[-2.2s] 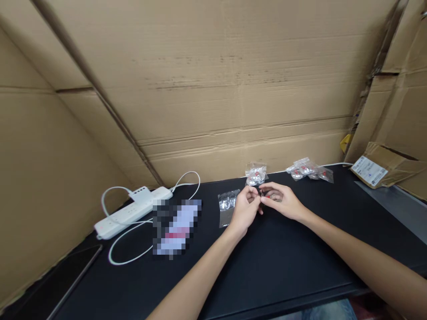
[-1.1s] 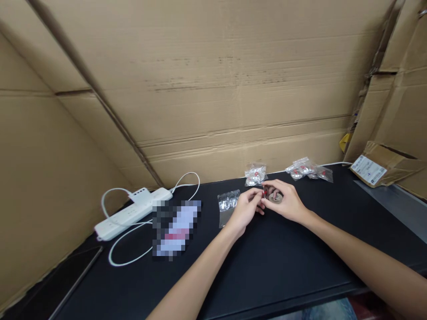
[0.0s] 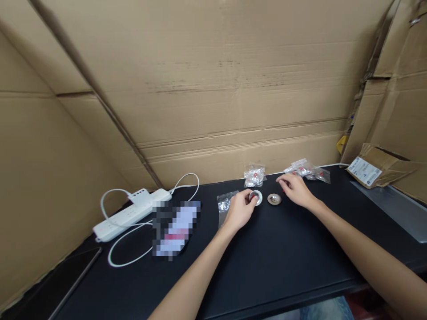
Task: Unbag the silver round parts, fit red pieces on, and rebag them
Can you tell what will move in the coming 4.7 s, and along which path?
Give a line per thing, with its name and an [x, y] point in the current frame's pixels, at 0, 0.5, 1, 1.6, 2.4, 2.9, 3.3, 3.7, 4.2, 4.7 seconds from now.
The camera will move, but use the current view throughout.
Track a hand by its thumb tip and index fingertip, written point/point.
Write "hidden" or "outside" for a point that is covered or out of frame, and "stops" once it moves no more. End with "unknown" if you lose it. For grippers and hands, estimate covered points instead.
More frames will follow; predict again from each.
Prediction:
silver round disc: [274, 199] [274, 199] [273, 199] [269, 196] [260, 193] [259, 191] [258, 192] [261, 191] stops
left hand: [259, 197]/[258, 202] [253, 198]/[253, 201] [254, 199]/[254, 198] [268, 198]/[269, 200] [260, 196]/[261, 197] [261, 195]/[262, 197] [263, 195]/[264, 195] [266, 196]/[264, 193] [268, 194]/[265, 195] [265, 193]/[262, 195]
right hand: [281, 182]/[276, 183] [285, 191]/[285, 192] [276, 198]/[275, 198] [268, 190]/[270, 189] [269, 184]/[271, 188] [265, 193]/[261, 192] [266, 192]/[262, 190] [267, 192]/[264, 194] stops

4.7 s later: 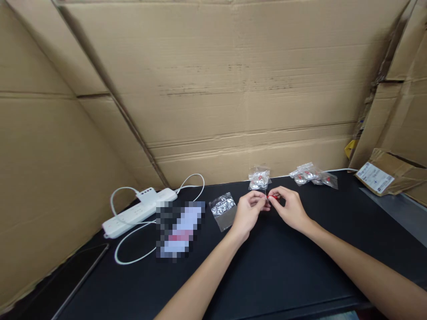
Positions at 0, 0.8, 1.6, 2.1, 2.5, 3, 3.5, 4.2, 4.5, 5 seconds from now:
silver round disc: [268, 196] [270, 198] [265, 196] [266, 196] [268, 200] [269, 199] [275, 193] [276, 192] [277, 191] [265, 200]
small red piece: [273, 196] hidden [262, 196] [264, 198] [268, 200] [269, 200] [275, 193] [276, 192] [277, 191] [265, 202]
left hand: [270, 197]/[267, 198] [271, 201]/[269, 199] [265, 201]/[264, 197] [263, 200]/[261, 197] [266, 201]/[264, 198] [264, 199]/[265, 196] [258, 203]/[257, 202] [267, 200]/[264, 202] [267, 200]/[265, 202] [262, 198]/[267, 200]
right hand: [271, 197]/[269, 200] [271, 199]/[269, 200] [268, 199]/[266, 197] [268, 198]/[268, 189] [271, 197]/[272, 199] [271, 198]/[266, 198] [275, 192]/[273, 191] [276, 190]/[274, 191] [275, 190]/[273, 192] [269, 199]/[261, 191]

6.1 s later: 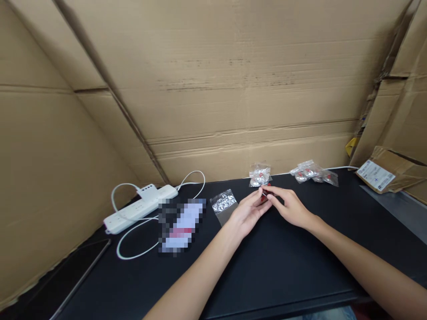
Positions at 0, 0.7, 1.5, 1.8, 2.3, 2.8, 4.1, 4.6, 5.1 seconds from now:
silver round disc: [264, 194] [264, 192] [269, 193] [269, 192] [269, 191] [266, 190] [268, 186] [271, 184] [272, 185]
small red piece: hidden [262, 195] [272, 194] [273, 194] [273, 196] [268, 193] [271, 190] [275, 188] [274, 188]
right hand: [269, 196]/[260, 187] [269, 198]/[266, 185] [271, 197]/[268, 193] [272, 197]/[269, 194] [273, 196]/[270, 194] [274, 194]/[271, 193] [277, 190]/[276, 192] stops

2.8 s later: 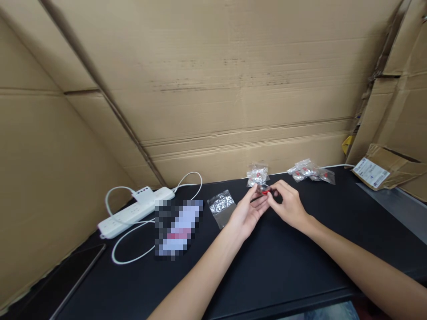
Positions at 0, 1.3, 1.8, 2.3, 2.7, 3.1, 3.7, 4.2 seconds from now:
clear zip bag: [222, 208] [222, 208] [222, 208] [222, 208] [231, 202] [249, 202] [254, 207] [254, 209]

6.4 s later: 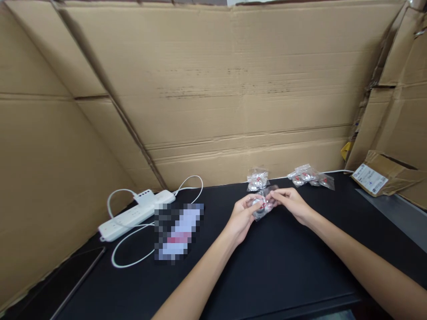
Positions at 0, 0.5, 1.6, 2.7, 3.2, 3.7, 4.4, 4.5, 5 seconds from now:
clear zip bag: [264, 203] [264, 208] [267, 209] stops
left hand: [265, 202]/[263, 198] [266, 202]/[262, 200] [261, 196]/[261, 196] [264, 200]/[263, 190] [266, 204]/[267, 205] [267, 208]/[268, 209] [264, 210]/[265, 211] stops
right hand: [271, 193]/[266, 199] [270, 198]/[271, 200] [271, 195]/[270, 190] [269, 198]/[270, 199] [268, 203]/[267, 203] [270, 208]/[268, 208] stops

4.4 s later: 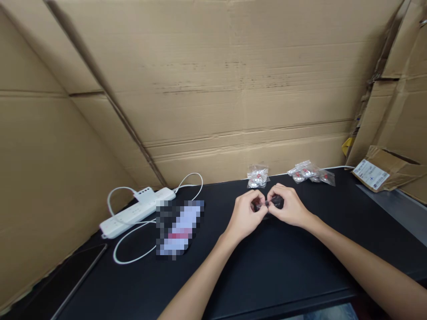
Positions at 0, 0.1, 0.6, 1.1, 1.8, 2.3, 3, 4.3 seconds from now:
clear zip bag: [268, 206] [267, 206] [267, 208] [267, 209] [268, 209] [267, 207] [264, 205] [313, 172]
left hand: [263, 206]/[265, 207] [263, 206]/[265, 207] [262, 207]/[263, 208] [262, 206]/[262, 207] [257, 205]/[258, 206] [255, 203]/[256, 205] [264, 199]/[263, 201] [257, 195]/[259, 199]
right hand: [272, 203]/[269, 204] [272, 203]/[270, 204] [272, 204]/[270, 204] [275, 203]/[274, 202] [277, 200]/[277, 200] [279, 197]/[279, 198] [271, 204]/[270, 195] [311, 172]/[315, 166]

